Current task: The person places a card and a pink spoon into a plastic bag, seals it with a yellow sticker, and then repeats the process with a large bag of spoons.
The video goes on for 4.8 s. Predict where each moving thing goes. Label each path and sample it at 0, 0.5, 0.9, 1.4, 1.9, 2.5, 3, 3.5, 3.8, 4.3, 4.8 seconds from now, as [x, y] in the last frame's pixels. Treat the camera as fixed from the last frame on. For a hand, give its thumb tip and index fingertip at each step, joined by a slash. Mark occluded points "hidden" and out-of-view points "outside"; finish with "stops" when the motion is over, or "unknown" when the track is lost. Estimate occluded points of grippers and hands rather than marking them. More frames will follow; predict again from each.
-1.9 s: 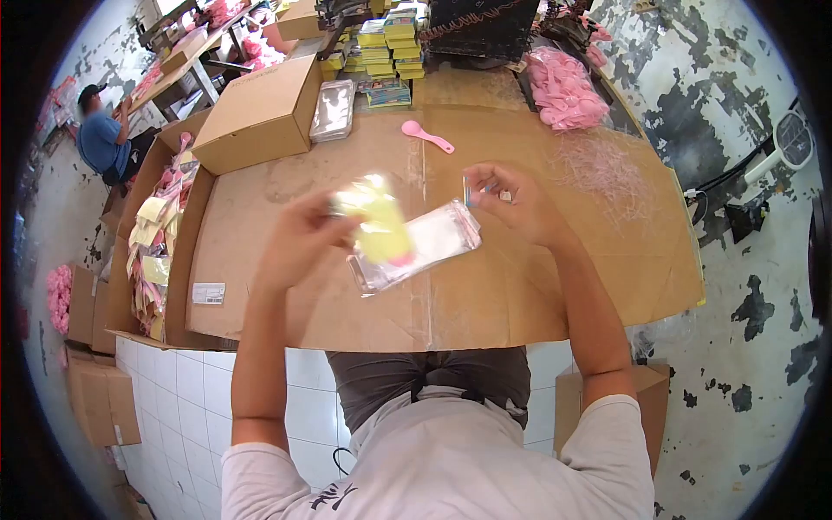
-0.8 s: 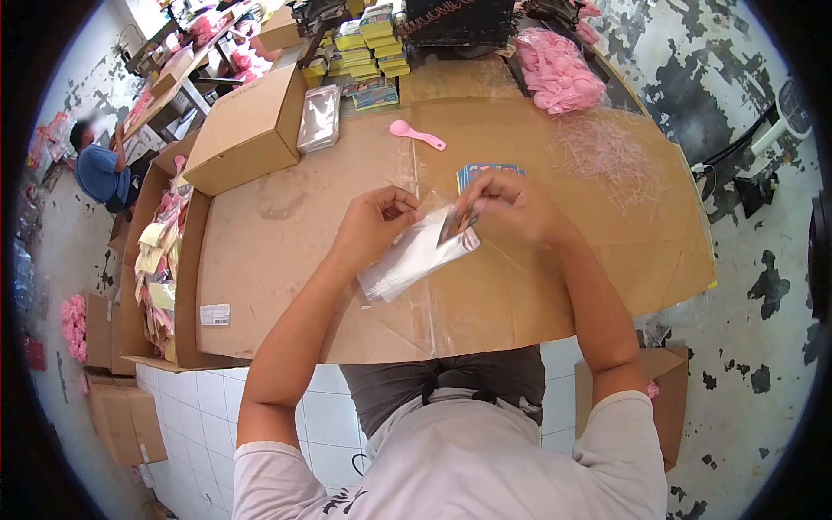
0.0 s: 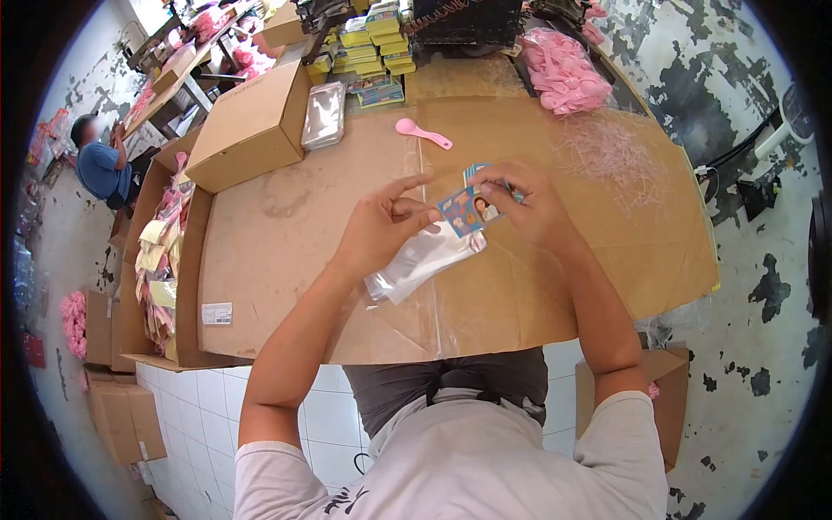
small clear plastic bag: [419, 247] [421, 235] [405, 229] [412, 236] [418, 241] [419, 257] [407, 267] [435, 232] [419, 256] [422, 259] [425, 238]
blue picture card with yellow back: [468, 211] [421, 233] [410, 223] [414, 229] [420, 239] [428, 256] [426, 267] [450, 232] [433, 259] [429, 264] [430, 240]
pink plastic spoon: [422, 133] [422, 133] [414, 127] [467, 174] [461, 199] [461, 211] [410, 269] [455, 227] [428, 270] [429, 254] [430, 241]
thin adhesive backing strip: hidden hidden hidden hidden hidden hidden hidden hidden [443, 163] [440, 182] [640, 154]
left hand: [437, 217]/[429, 179] [427, 208]/[428, 187] [415, 194]/[416, 186] [423, 199]/[424, 185] [431, 210]/[434, 197] [437, 217]/[445, 204] [430, 218]/[450, 202] [440, 222]/[439, 171] [430, 208]/[439, 177] [432, 220]/[435, 188] [417, 188]/[428, 186]
right hand: [483, 192]/[474, 169] [452, 187]/[448, 185] [430, 130]/[429, 121] [502, 152]/[494, 154] [489, 173]/[482, 172] [464, 173]/[454, 164] [450, 211]/[441, 203] [462, 173]/[457, 163] [452, 173]/[452, 153] [447, 166]/[451, 157] [644, 153]/[650, 136]

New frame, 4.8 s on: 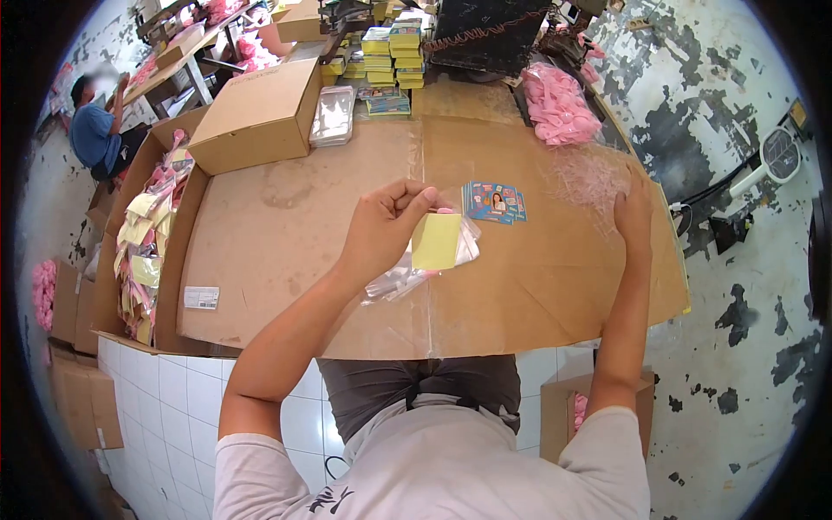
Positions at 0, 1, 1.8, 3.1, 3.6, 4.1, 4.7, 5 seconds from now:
small clear plastic bag: [438, 237] [456, 234] [447, 243] [450, 223] [142, 171] hidden hidden hidden
blue picture card with yellow back: [437, 242] [456, 235] [447, 243] [449, 218] hidden hidden hidden hidden
pink plastic spoon: [438, 242] [457, 241] [446, 249] [449, 231] hidden hidden hidden hidden
large clear bag of pink spoons: [559, 105] [559, 105] [559, 105] [559, 105] [559, 105] [559, 105] [555, 108] [578, 103]
left hand: [432, 192]/[439, 193] [439, 207]/[445, 199] [430, 213]/[435, 206] [437, 225]/[438, 200] [144, 196]/[137, 182] [252, 298]/[247, 275] [247, 296]/[246, 279] [243, 292]/[241, 276]
right hand: [625, 186]/[632, 171] [474, 208]/[469, 203] [467, 217]/[459, 211] [472, 221]/[463, 189] [472, 223]/[463, 207] [580, 107]/[588, 101] [567, 80]/[570, 83] [605, 75]/[609, 79]

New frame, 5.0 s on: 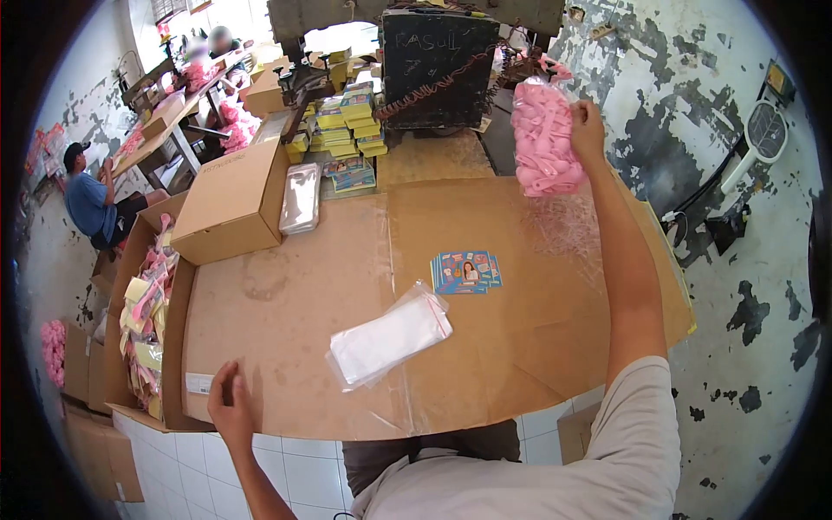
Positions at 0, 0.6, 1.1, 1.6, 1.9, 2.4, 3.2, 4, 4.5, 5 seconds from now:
large clear bag of pink spoons: [546, 140] [580, 167] [575, 115] [566, 107] [596, 127] [601, 116] [279, 182] [291, 300] [283, 300] [282, 292]
left hand: [235, 382]/[232, 367] [599, 135]/[553, 110] [556, 82]/[510, 87] [539, 75]/[504, 77] [550, 85]/[535, 76] [557, 54]/[543, 48] [274, 122]/[317, 114] [281, 251]/[285, 248] [345, 271]/[348, 255] [348, 283]/[344, 263]
right hand: [569, 104]/[574, 107] [630, 145]/[631, 144] [607, 245]/[619, 220] [604, 225]/[612, 202] [638, 190]/[628, 166] [619, 217]/[621, 192] [608, 213]/[610, 207] [515, 275]/[513, 258] [375, 272]/[361, 246] [378, 261]/[374, 253]

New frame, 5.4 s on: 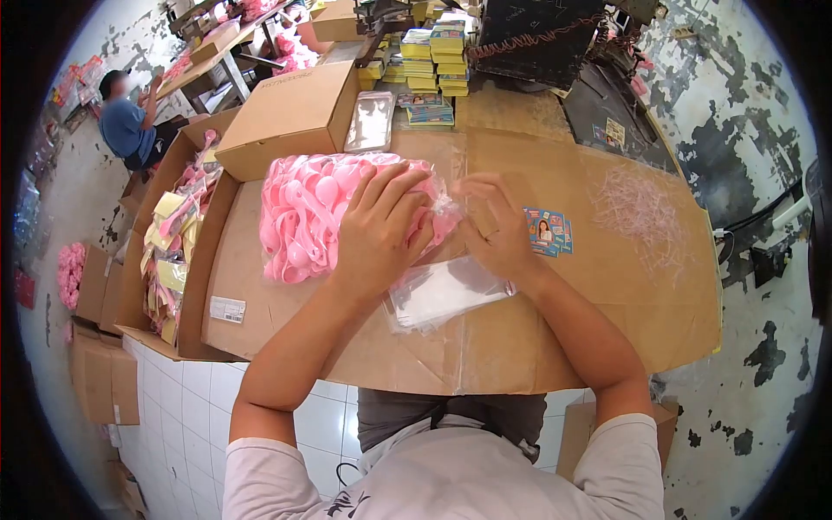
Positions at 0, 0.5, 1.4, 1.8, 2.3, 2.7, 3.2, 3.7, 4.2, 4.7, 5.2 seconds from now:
left hand: [424, 216]/[422, 201] [428, 221]/[427, 207] [427, 228]/[426, 209] [430, 229]/[425, 213] [431, 241]/[427, 228] [430, 238]/[426, 234] [439, 219]/[442, 206] [448, 224]/[448, 214] [446, 224]/[446, 212] [443, 227]/[445, 211] [423, 224]/[433, 215]
right hand: [459, 215]/[460, 193] [458, 216]/[459, 203] [449, 241]/[450, 229] [465, 222]/[470, 212] [457, 227]/[458, 214] [457, 226]/[458, 213] [459, 230]/[458, 203] [464, 219]/[466, 201] [465, 213]/[464, 200] [469, 201]/[466, 204] [461, 206]/[448, 195]

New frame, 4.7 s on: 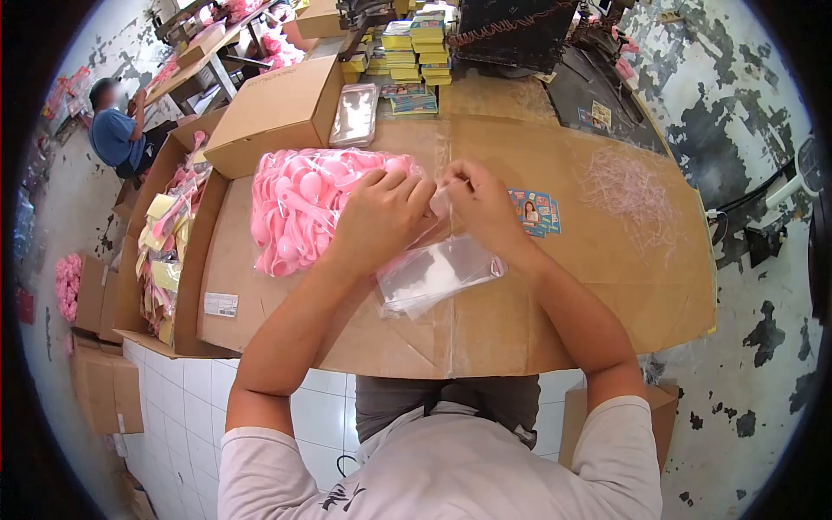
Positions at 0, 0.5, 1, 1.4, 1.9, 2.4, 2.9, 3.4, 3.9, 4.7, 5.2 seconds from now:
large clear bag of pink spoons: [333, 208] [336, 206] [355, 204] [348, 218] [352, 213] [346, 201] [325, 209] [335, 203] stops
handful of pink spoons: hidden hidden hidden hidden hidden hidden [429, 177] [479, 134] [497, 118] stops
handful of pink spoons: hidden hidden hidden hidden hidden hidden hidden [444, 187] [452, 198] [509, 118] [500, 128]
left hand: [426, 210]/[427, 193] [404, 206]/[414, 197] [323, 139]/[321, 120] [397, 150]/[414, 144] [356, 170]/[355, 141] [239, 173]/[232, 185] [201, 187]/[212, 188] [238, 186]/[236, 178] stops
right hand: [450, 183]/[448, 187] [442, 188]/[430, 178] [469, 163]/[461, 143] [432, 214]/[427, 197] [446, 203]/[445, 165] [438, 212]/[427, 189] [444, 187]/[436, 169] [495, 146]/[496, 151] [466, 215]/[447, 183] [514, 132]/[517, 103] [462, 200]/[450, 181]

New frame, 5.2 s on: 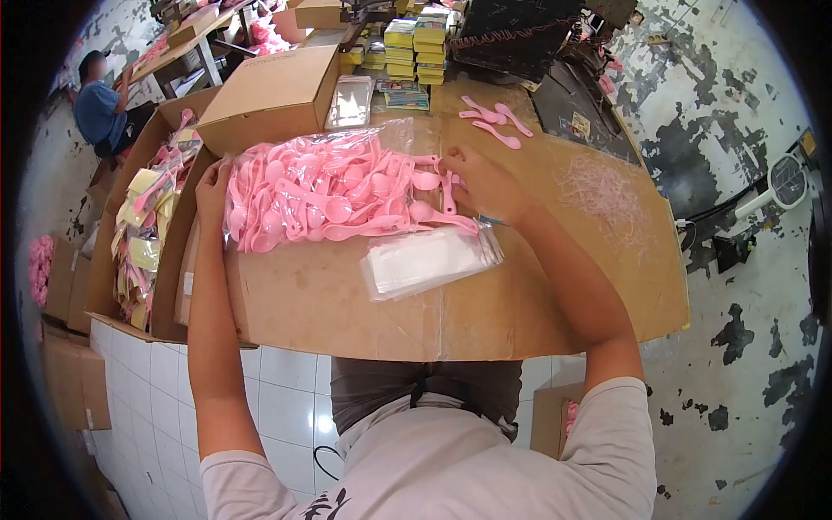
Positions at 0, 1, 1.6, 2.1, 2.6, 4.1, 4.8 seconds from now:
handful of pink spoons: [435, 177] [481, 105] hidden hidden hidden hidden hidden
handful of pink spoons: hidden [425, 145] [472, 114] [482, 115] [482, 115] hidden hidden
handful of pink spoons: [439, 217] [439, 217] [439, 217] [432, 210] [450, 157] hidden hidden
handful of pink spoons: hidden hidden hidden hidden hidden [462, 117] [480, 118]
left hand: [227, 161]/[228, 159] [227, 160]/[229, 160] [227, 161]/[228, 159] [228, 161]/[229, 159] [227, 160]/[228, 159] [214, 164]/[210, 172] [214, 162]/[211, 170]
right hand: [454, 190]/[443, 171] [442, 153]/[441, 143] [473, 138]/[478, 128] [460, 219]/[458, 210] [465, 162]/[460, 155] [490, 125]/[487, 107] [422, 177]/[419, 164]

